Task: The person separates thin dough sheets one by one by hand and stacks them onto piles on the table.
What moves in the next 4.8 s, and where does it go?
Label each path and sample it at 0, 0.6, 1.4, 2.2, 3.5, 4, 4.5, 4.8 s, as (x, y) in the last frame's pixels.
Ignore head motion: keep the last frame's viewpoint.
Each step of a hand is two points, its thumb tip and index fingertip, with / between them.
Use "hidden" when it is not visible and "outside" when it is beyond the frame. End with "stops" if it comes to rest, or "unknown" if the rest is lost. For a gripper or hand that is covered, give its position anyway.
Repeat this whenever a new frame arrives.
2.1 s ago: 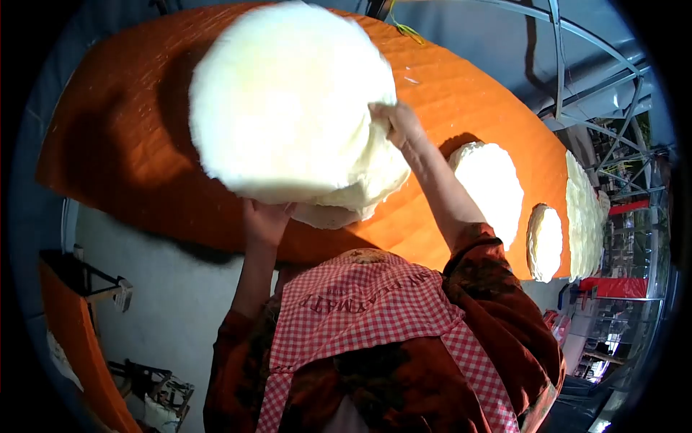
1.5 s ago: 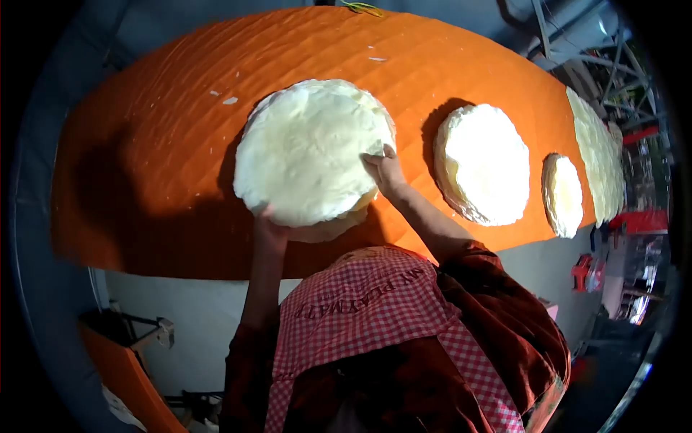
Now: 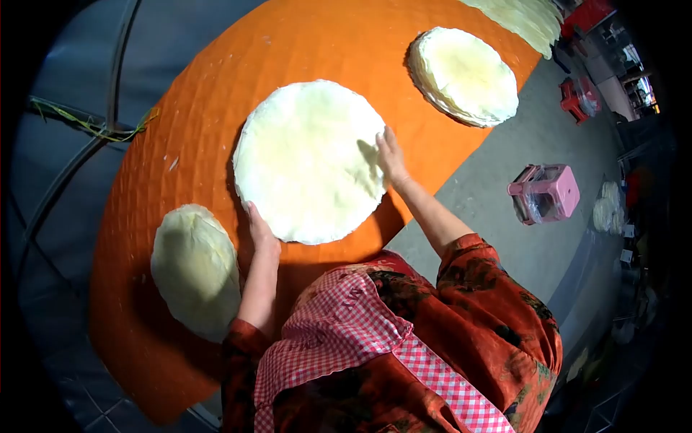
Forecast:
thin round dough sheets: (195, 268) (195, 268) (195, 268) (195, 268) (194, 273) (181, 292) stops
left hand: (244, 203)/(255, 200) (241, 205)/(246, 205) (292, 207)/(266, 183) (284, 287)/(273, 276) (208, 324)/(211, 314) (166, 347)/(170, 329) (199, 349)/(202, 341) (204, 343)/(205, 337)
right hand: (386, 133)/(383, 130) (358, 102)/(367, 90) (283, 110)/(277, 83) (345, 189)/(339, 161) (210, 246)/(214, 220) (224, 318)/(233, 318) (203, 314)/(195, 314) (191, 310)/(191, 306)

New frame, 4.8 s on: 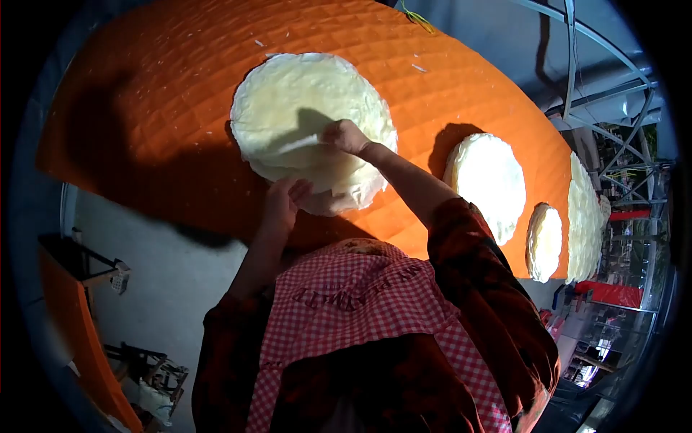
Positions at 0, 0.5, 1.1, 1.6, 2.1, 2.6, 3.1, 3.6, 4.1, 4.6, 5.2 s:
thin round dough sheets: (310, 111) (307, 120) outside (304, 115) (303, 122) (306, 91) (336, 143) (338, 142) (400, 113) (516, 181) (491, 193)
left hand: (291, 177)/(292, 174) (282, 178)/(283, 175) (275, 186)/(278, 183) (281, 190)/(284, 185) (297, 193)/(294, 184) (274, 165)/(284, 155) (300, 190)/(286, 187) (301, 188)/(297, 186) (333, 120)/(331, 119) (489, 184)/(488, 181) (480, 152)/(464, 152)
right hand: (322, 141)/(322, 139) (310, 134)/(310, 132) (328, 9)/(329, 11) (284, 160)/(282, 158) (267, 177)/(272, 168) (393, 75)/(387, 74) (395, 162)/(399, 155) (398, 157)/(402, 154) (449, 106)/(450, 103) (543, 212)/(542, 208) (529, 223)/(521, 223)

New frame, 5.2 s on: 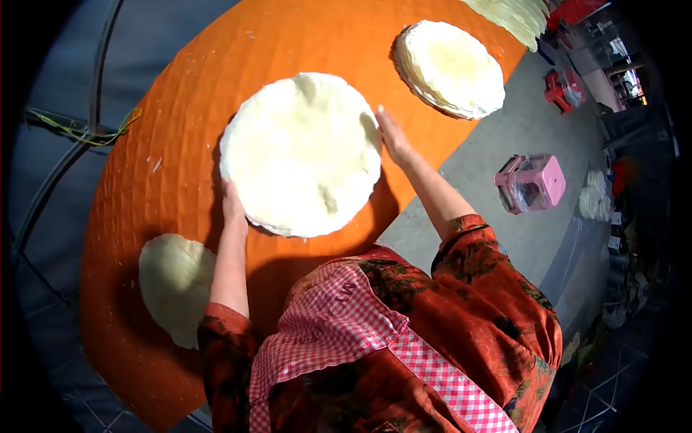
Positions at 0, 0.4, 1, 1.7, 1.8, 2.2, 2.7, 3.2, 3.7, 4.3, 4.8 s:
thin round dough sheets: (178, 288) (178, 288) (178, 288) (178, 288) (178, 288) (182, 291) (181, 291) (180, 291) (182, 288) (95, 246) (176, 288)
left hand: (223, 178)/(232, 178) (305, 204)/(292, 173) (291, 270)/(285, 262) (217, 357)/(218, 349) (213, 355)/(214, 345) (195, 351)/(196, 342) (186, 352)/(186, 336) (180, 351)/(180, 336) (194, 341)/(189, 333) (202, 334)/(202, 329) (198, 341)/(196, 334)
right hand: (378, 111)/(381, 109) (313, 98)/(319, 71) (286, 94)/(290, 76) (214, 326)/(198, 327) (216, 328)/(198, 328) (214, 338)/(193, 332) (208, 341)/(190, 331) (204, 343)/(189, 331) (205, 343)/(188, 332) (74, 291)/(69, 284) (197, 331)/(194, 329)

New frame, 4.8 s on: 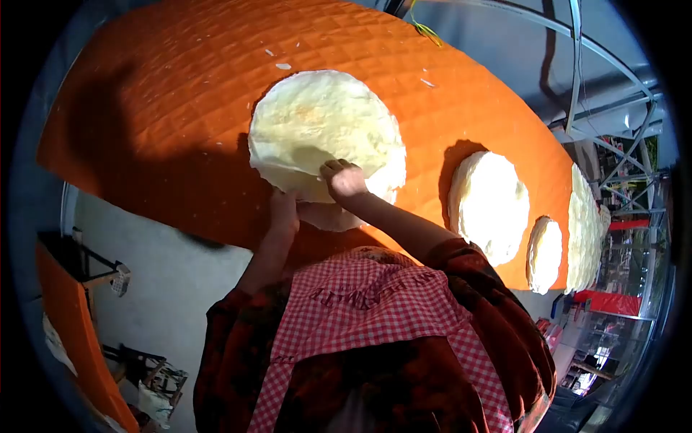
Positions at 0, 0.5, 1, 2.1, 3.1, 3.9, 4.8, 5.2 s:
thin round dough sheets: (325, 130) (327, 93) (332, 119) (330, 123) (332, 130) (331, 88) (330, 132) (341, 84)
left hand: (297, 183)/(294, 175) (277, 165)/(278, 161) (300, 197)/(301, 195) (282, 173)/(282, 167) (311, 186)/(305, 175) (308, 185)/(298, 179) (299, 179)/(298, 169) (286, 172)/(286, 165)
right hand: (326, 179)/(326, 175) (355, 96)/(355, 96) (353, 170)/(349, 168) (354, 162)/(344, 152) (334, 182)/(331, 166) (350, 76)/(354, 70) (326, 189)/(324, 175) (367, 94)/(361, 83)

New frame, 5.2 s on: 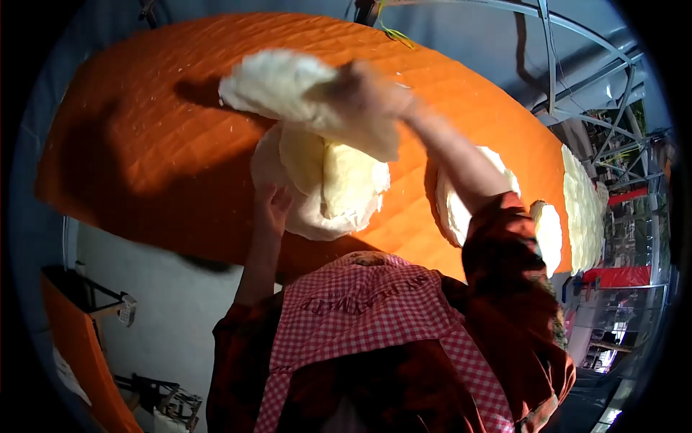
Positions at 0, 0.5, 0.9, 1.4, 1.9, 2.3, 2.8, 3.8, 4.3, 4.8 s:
thin round dough sheets: (308, 97) (339, 171) (343, 173) (491, 165) (491, 201) (494, 203) stops
left hand: (271, 188)/(271, 182) (284, 193)/(280, 186) (290, 194)/(276, 185) (419, 155)/(412, 131) (460, 189)/(454, 180) (459, 191)/(446, 170) (466, 232)/(480, 216) (475, 234)/(486, 223) (493, 216)/(486, 213) (495, 208)/(490, 205)
right hand: (331, 103)/(325, 94) (397, 156)/(392, 162) (396, 166)/(391, 167) (527, 163)/(531, 154) (509, 227)/(511, 225) (516, 226)/(519, 223) (483, 255)/(493, 232) (496, 240)/(498, 230) (476, 257)/(471, 259) (489, 253)/(482, 265)

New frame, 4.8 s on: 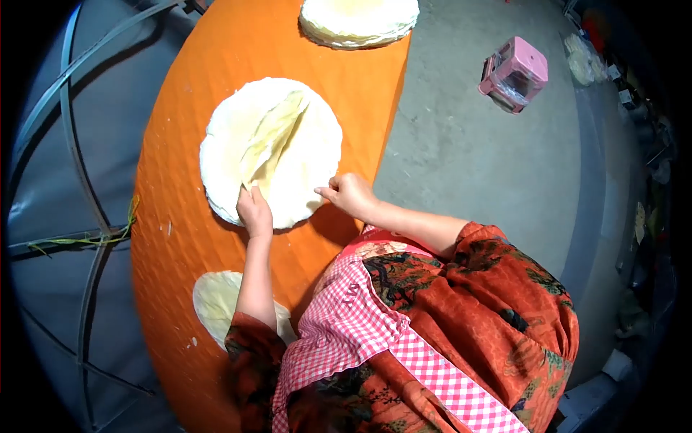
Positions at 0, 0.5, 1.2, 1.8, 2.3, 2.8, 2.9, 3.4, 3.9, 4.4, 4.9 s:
thin round dough sheets: (265, 146) (266, 152) (245, 187) (245, 187) (245, 187) (245, 187) (245, 187) (245, 187) (245, 187) hidden hidden
thin round dough sheets: (220, 305) (220, 305) (232, 331) (238, 323) (243, 336) (226, 350) (238, 340) (212, 359) (226, 328) (198, 195) (264, 147)
left hand: (254, 183)/(255, 181) (307, 212)/(287, 189) (263, 349)/(266, 348) (267, 347)/(267, 350) (271, 363)/(270, 365) (246, 369)/(239, 368) (241, 386)/(233, 389) (251, 399)/(239, 373) (257, 356)/(254, 344) (205, 265)/(198, 253) (265, 216)/(258, 220)
right hand: (319, 190)/(337, 198) (315, 110)/(321, 104) (250, 308)/(260, 306) (247, 282)/(250, 279) (260, 286)/(260, 279) (247, 359)/(239, 351) (225, 354)/(220, 351) (210, 316)/(209, 310) (212, 284)/(214, 282) (228, 115)/(221, 106) (308, 99)/(310, 94)

